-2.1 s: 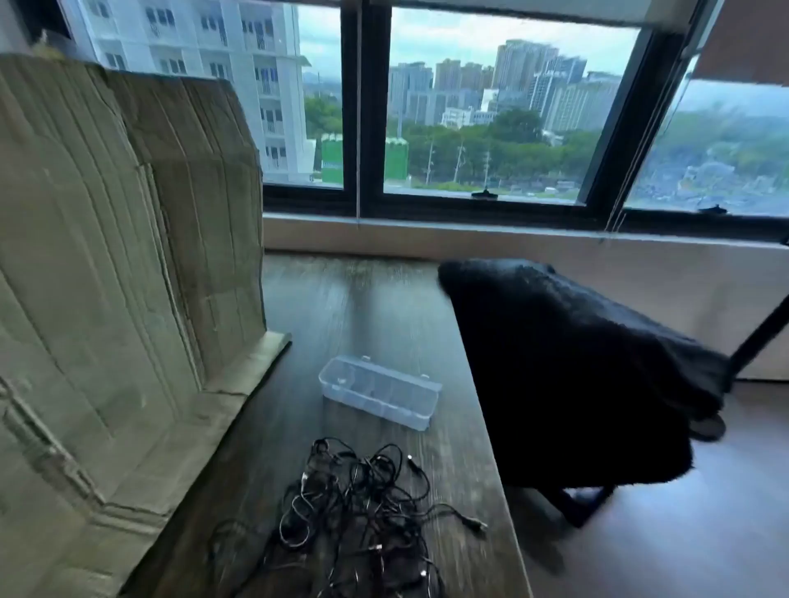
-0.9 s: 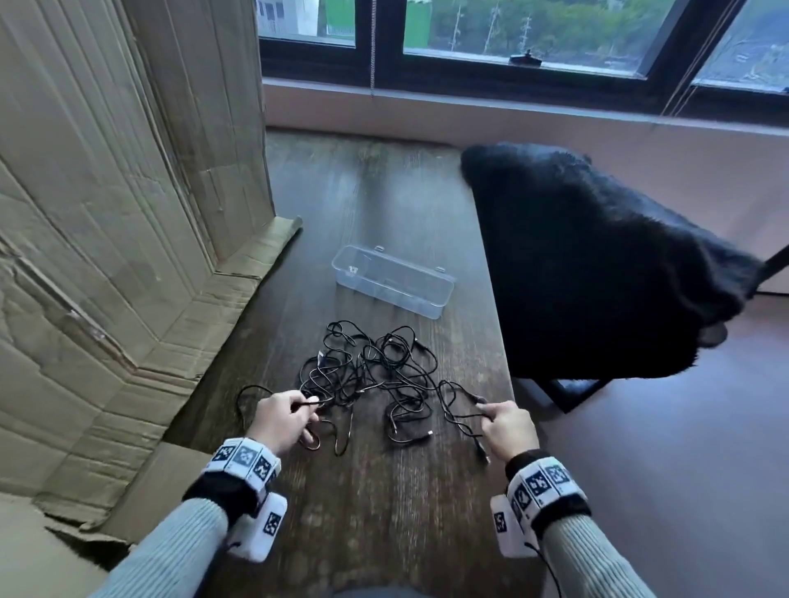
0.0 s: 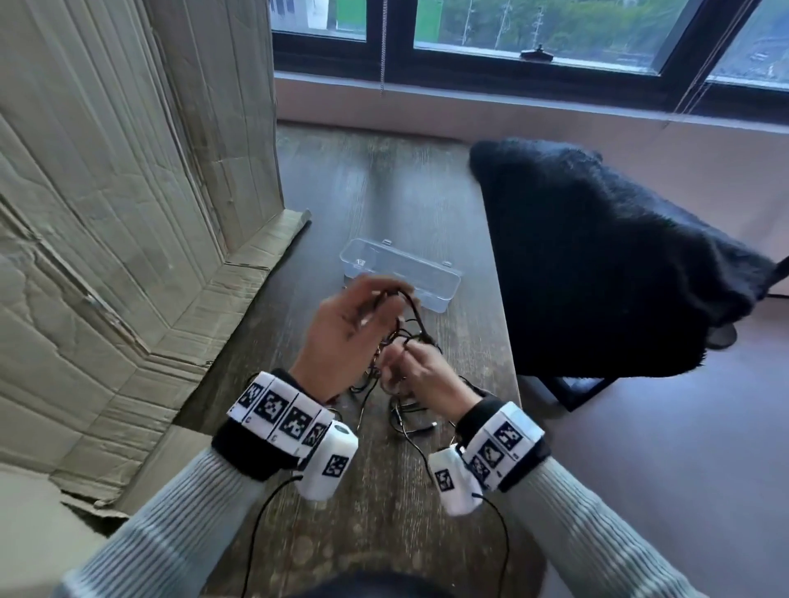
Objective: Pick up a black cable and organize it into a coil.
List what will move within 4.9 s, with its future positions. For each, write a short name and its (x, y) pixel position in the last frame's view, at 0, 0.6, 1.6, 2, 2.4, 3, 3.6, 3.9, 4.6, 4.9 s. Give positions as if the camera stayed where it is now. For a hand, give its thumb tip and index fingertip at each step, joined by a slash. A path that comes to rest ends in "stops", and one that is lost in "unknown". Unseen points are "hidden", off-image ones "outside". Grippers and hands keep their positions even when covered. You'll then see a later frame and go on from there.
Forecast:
black cable: (413, 323) (487, 319) (487, 307) (472, 299) (499, 314) (425, 322) (430, 330) (406, 331) (400, 369) (397, 372)
left hand: (400, 298)/(408, 285) (363, 383)/(368, 397) (448, 471)/(483, 447) (491, 441)/(501, 410) (403, 410)/(401, 426) (405, 324)/(403, 343) (383, 352)/(389, 345) (367, 323)/(367, 339) (373, 365)/(377, 357) (382, 374)/(374, 363)
right hand: (387, 343)/(381, 367) (545, 243)/(517, 247) (515, 251)/(475, 274) (487, 261)/(453, 287) (525, 267)/(498, 291) (446, 319)/(440, 340) (457, 315)/(455, 260) (434, 320)/(440, 351) (433, 345)/(429, 316) (416, 359)/(408, 374)

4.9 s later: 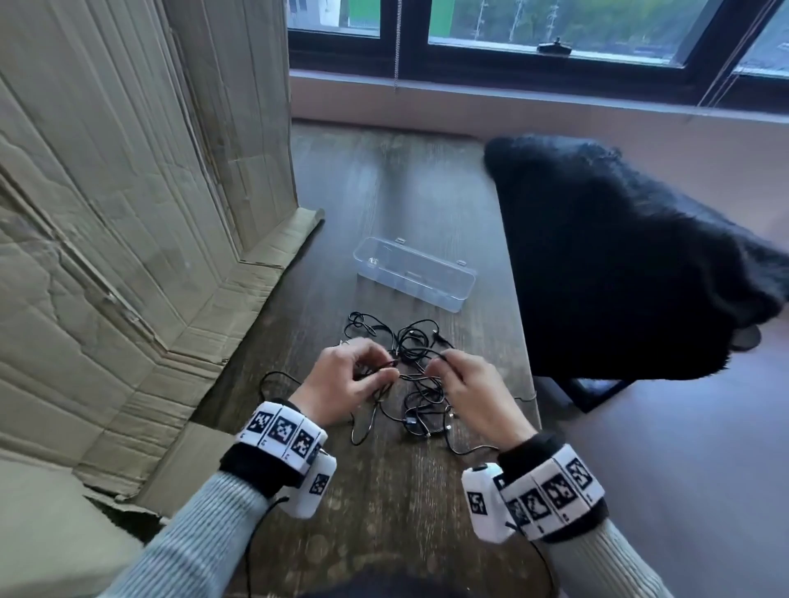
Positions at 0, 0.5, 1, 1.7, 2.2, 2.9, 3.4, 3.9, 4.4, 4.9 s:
black cable: (413, 374) (394, 366) (381, 337) (384, 334) (361, 360) (391, 359) (353, 405) (388, 406) (356, 379) (386, 412)
left hand: (398, 375)/(390, 363) (377, 348)/(389, 345) (307, 299)/(317, 305) (340, 311)/(353, 323) (306, 296)/(319, 302) (390, 365)/(381, 385) (332, 327)/(343, 340) (412, 416)/(383, 430) (345, 339)/(360, 361) (394, 380)/(394, 420)
right hand: (433, 360)/(424, 375) (416, 393)/(406, 388) (463, 391)/(465, 412) (414, 364)/(419, 393) (411, 387)/(408, 409) (421, 357)/(423, 358) (387, 423)/(378, 438) (415, 382)/(423, 380) (401, 440)/(392, 439) (415, 392)/(411, 399)

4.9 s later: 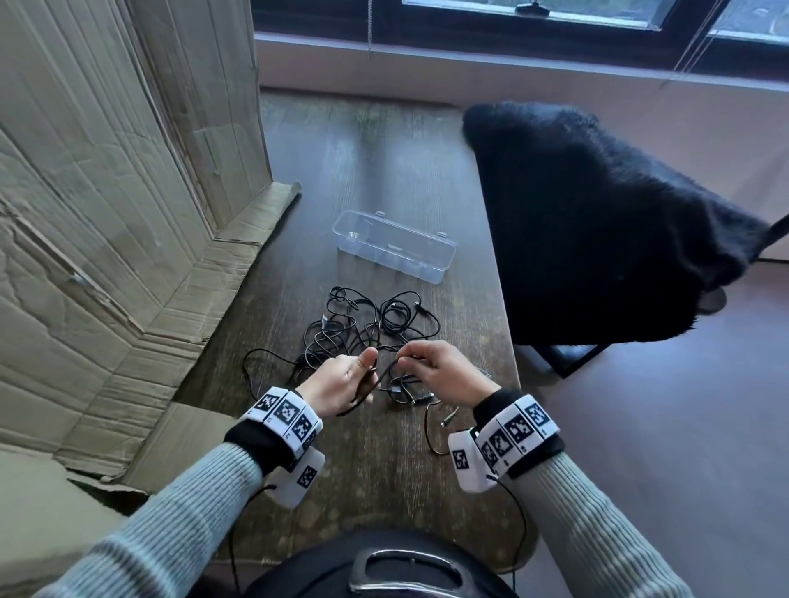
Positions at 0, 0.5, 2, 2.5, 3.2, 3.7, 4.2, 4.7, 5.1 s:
black cable: (370, 380) (347, 355) (375, 367) (390, 377) (364, 365) (366, 373) (331, 328) (333, 326) (368, 369)
left hand: (376, 348)/(378, 388) (352, 331)/(352, 360) (394, 375)/(388, 393) (388, 378)/(401, 376) (376, 363)/(384, 363) (387, 361)/(395, 371) (323, 299)/(337, 307) (337, 307)/(345, 311) (374, 359)/(378, 370)
right hand: (398, 359)/(394, 366) (416, 358)/(416, 358) (388, 364)/(383, 353) (392, 361)/(393, 361) (417, 340)/(412, 347) (397, 322)/(403, 315) (404, 371)/(392, 360) (394, 372)/(381, 365) (380, 366)/(388, 350)

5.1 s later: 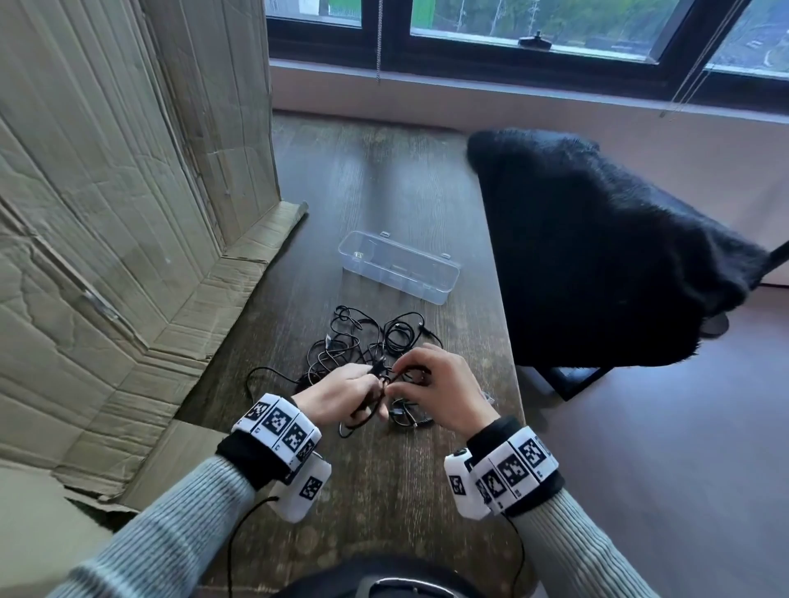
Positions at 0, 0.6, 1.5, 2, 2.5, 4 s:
black cable: (372, 392) (388, 389) (375, 393) (356, 366) (372, 371) (395, 389)
left hand: (378, 382)/(382, 393) (397, 401)/(398, 367) (393, 379)/(397, 397) (356, 345)/(383, 350) (382, 356)/(372, 377) (388, 401)/(397, 363)
right hand: (385, 390)/(393, 373) (387, 368)/(382, 366) (401, 363)/(404, 362) (385, 395)/(375, 381) (406, 396)/(404, 400) (394, 368)/(403, 394)

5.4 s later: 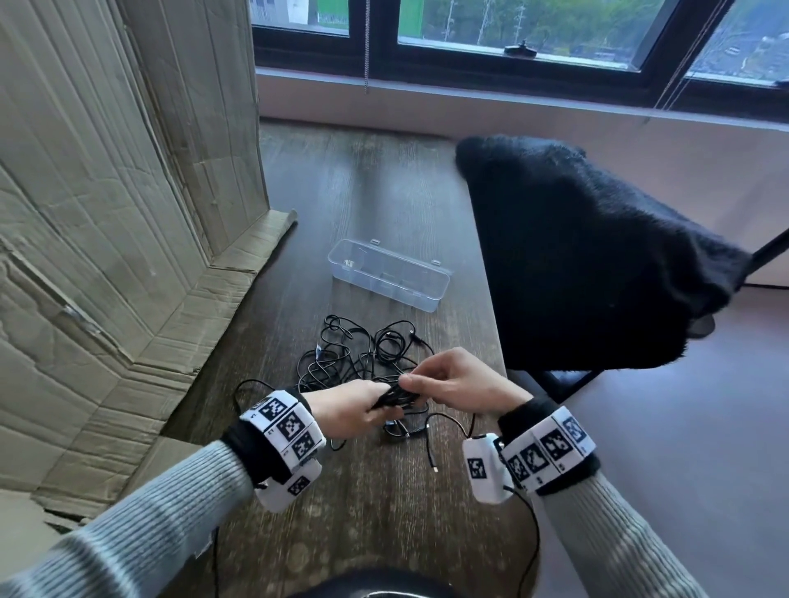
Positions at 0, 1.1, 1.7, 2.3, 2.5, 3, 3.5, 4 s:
black cable: (394, 395) (393, 407) (402, 394) (371, 344) (387, 389) (374, 324) (399, 370) (372, 322)
left hand: (400, 412)/(398, 415) (379, 416)/(367, 411) (383, 395)/(384, 387) (352, 343)/(351, 339) (365, 377)/(369, 378) (368, 340)/(364, 328) (387, 368)/(378, 364) (372, 335)/(364, 331)
right hand: (400, 378)/(406, 393) (390, 380)/(389, 387) (377, 352)/(372, 359) (386, 380)/(376, 374) (375, 375)/(378, 384) (396, 365)/(378, 355) (394, 352)/(387, 349) (409, 372)/(396, 365)

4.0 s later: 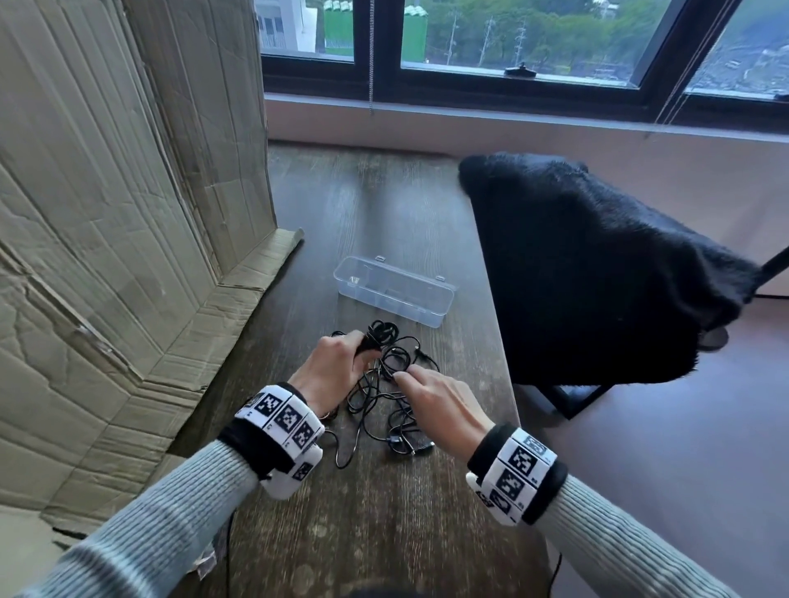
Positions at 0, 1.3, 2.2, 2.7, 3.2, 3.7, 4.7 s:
black cable: (376, 339) (389, 357) (376, 332) (377, 330) (372, 352) (373, 390) (378, 403)
left hand: (376, 352)/(368, 349) (387, 362)/(385, 334) (377, 338)/(383, 323) (378, 338)/(382, 317) (370, 358)/(379, 339) (378, 377)/(384, 365) (384, 382)/(387, 374)
right hand: (413, 389)/(401, 382) (397, 374)/(394, 365) (393, 347)/(379, 347) (388, 334)/(381, 334) (380, 355)/(377, 370) (382, 384)/(388, 395) (391, 388)/(393, 415)

